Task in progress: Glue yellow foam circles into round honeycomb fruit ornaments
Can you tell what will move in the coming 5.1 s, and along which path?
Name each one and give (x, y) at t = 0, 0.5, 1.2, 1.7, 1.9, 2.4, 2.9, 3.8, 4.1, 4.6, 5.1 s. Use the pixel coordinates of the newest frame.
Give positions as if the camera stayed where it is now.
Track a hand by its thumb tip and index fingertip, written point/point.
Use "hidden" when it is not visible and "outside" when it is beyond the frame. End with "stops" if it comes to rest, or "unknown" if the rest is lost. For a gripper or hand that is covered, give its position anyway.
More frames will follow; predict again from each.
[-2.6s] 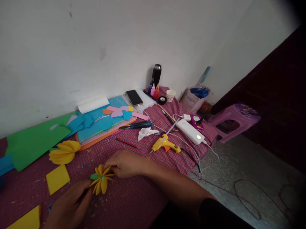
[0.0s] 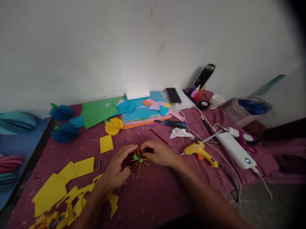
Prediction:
left hand: (127, 166)/(138, 148) (126, 165)/(136, 148) (127, 164)/(136, 148) (126, 165)/(136, 149) (126, 166)/(137, 148) (126, 167)/(136, 148) (125, 169)/(137, 149) (121, 163)/(128, 144) (121, 162)/(127, 144) (122, 163)/(128, 145) (123, 163)/(130, 146)
right hand: (144, 154)/(141, 154) (144, 153)/(142, 155) (143, 152)/(138, 151) (144, 151)/(140, 151) (143, 151)/(141, 151) (148, 150)/(140, 149) (147, 150)/(141, 151) (151, 143)/(145, 141) (177, 98)/(177, 95) (167, 98)/(178, 95) (170, 100)/(180, 97)

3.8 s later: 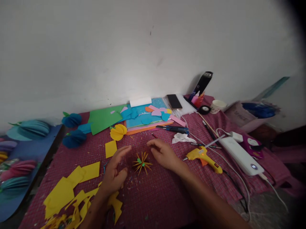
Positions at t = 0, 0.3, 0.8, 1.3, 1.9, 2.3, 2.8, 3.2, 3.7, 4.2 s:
right hand: (153, 149)/(147, 147) (177, 105)/(177, 101) (168, 104)/(178, 101) (171, 106)/(181, 103) (174, 109)/(183, 104) stops

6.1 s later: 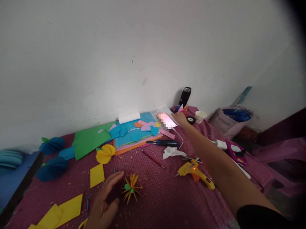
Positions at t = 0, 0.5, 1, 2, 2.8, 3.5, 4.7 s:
left hand: (117, 196)/(122, 176) (117, 196)/(122, 176) (117, 196)/(123, 176) (116, 196)/(116, 196) (121, 197)/(125, 190) (123, 201)/(127, 188) (123, 196)/(126, 185)
right hand: (170, 117)/(172, 115) (170, 117)/(173, 115) (171, 118)/(172, 117) (146, 186)/(143, 187) (144, 187)/(133, 188) (131, 203)/(132, 179) (138, 198)/(126, 177)

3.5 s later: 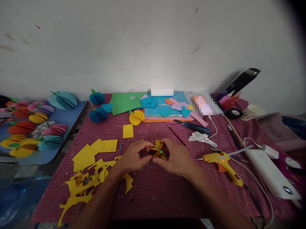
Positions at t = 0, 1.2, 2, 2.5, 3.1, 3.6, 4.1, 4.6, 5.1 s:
left hand: (149, 156)/(154, 148) (149, 152)/(154, 146) (147, 151)/(152, 142) (147, 151)/(155, 145) (147, 150)/(153, 148) (149, 149)/(153, 147) (148, 149)/(153, 147) (145, 147)/(151, 141) (144, 143)/(145, 142)
right hand: (155, 160)/(159, 144) (162, 159)/(155, 140) (170, 153)/(161, 139) (169, 155)/(154, 141) (169, 153)/(162, 149) (168, 154)/(157, 143) (166, 153)/(166, 151) (172, 152)/(164, 141) (174, 151)/(172, 152)

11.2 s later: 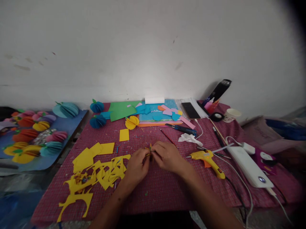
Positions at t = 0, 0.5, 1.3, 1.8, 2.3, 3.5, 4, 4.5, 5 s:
yellow foam honeycomb fruit with green stem: (150, 150) (151, 154) (153, 152) (151, 151) (150, 153) (110, 131) stops
yellow foam honeycomb ball without stem: (132, 122) (132, 122) (132, 122) (132, 122) (132, 122) (132, 122) (133, 122) (142, 128) (148, 140)
left hand: (148, 156)/(151, 156) (148, 156)/(151, 156) (147, 158)/(149, 159) (141, 160)/(146, 155) (145, 158)/(146, 158) (108, 131)/(104, 136) (130, 129)/(131, 120) (138, 127)/(138, 129) (145, 140)/(143, 137)
right hand: (153, 152)/(152, 154) (157, 152)/(153, 153) (160, 156)/(160, 160) (159, 152)/(157, 157) (156, 154)/(153, 157) (153, 155)/(150, 156) (152, 157)/(149, 158) (157, 143)/(154, 139) (162, 138)/(158, 136)

